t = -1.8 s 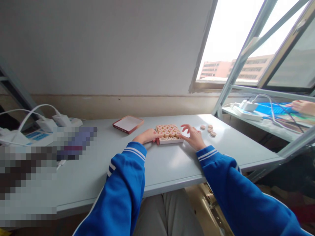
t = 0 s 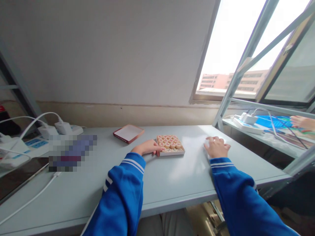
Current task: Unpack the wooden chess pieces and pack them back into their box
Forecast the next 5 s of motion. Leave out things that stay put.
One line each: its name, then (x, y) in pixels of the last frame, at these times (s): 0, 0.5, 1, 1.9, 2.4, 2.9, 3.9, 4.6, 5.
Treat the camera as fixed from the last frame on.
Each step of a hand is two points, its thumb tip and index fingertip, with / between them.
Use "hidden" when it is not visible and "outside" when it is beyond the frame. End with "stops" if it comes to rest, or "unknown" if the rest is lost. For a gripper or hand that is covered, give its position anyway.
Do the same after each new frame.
round wooden chess piece: (213, 145) (212, 144) (175, 146) hidden hidden hidden hidden hidden hidden
round wooden chess piece: (212, 143) (212, 143) (212, 143) (210, 143) (180, 145) (175, 147) hidden hidden hidden
round wooden chess piece: (212, 138) (212, 138) (212, 138) (212, 138) (212, 138) (212, 138) hidden (200, 140) (189, 144)
left hand: (167, 149)/(159, 157) (158, 146)/(159, 156) (159, 150)/(159, 157) stops
right hand: (205, 143)/(205, 140) (208, 144)/(208, 144) (175, 146)/(177, 144) (209, 143)/(208, 141) (179, 146)/(179, 141) (175, 150)/(175, 145) (206, 140)/(204, 139) (199, 139)/(201, 140) (188, 144)/(188, 142)

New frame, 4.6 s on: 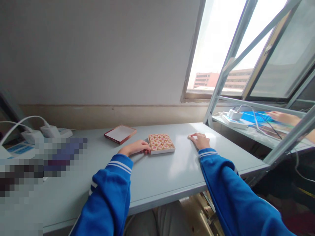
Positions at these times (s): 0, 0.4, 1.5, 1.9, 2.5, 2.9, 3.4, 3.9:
red box lid with white interior: (120, 134) (120, 134) (120, 134) (122, 133) (125, 135) (126, 133) (129, 133) (134, 128)
round wooden chess piece: (190, 138) (179, 142) (172, 143) stops
left hand: (151, 149)/(150, 154) (151, 149)/(149, 153) (139, 137)/(140, 135) (132, 139)/(129, 137) (135, 137)/(131, 137) (136, 137)/(132, 136) (138, 136)/(134, 137) (142, 133)/(139, 134)
right hand: (190, 137)/(191, 137) (179, 142)/(179, 140) (173, 146)/(169, 142) (173, 147)/(169, 143) (171, 147)/(171, 143) (171, 147)/(170, 144) (171, 146)/(171, 145) (171, 148)/(170, 147)

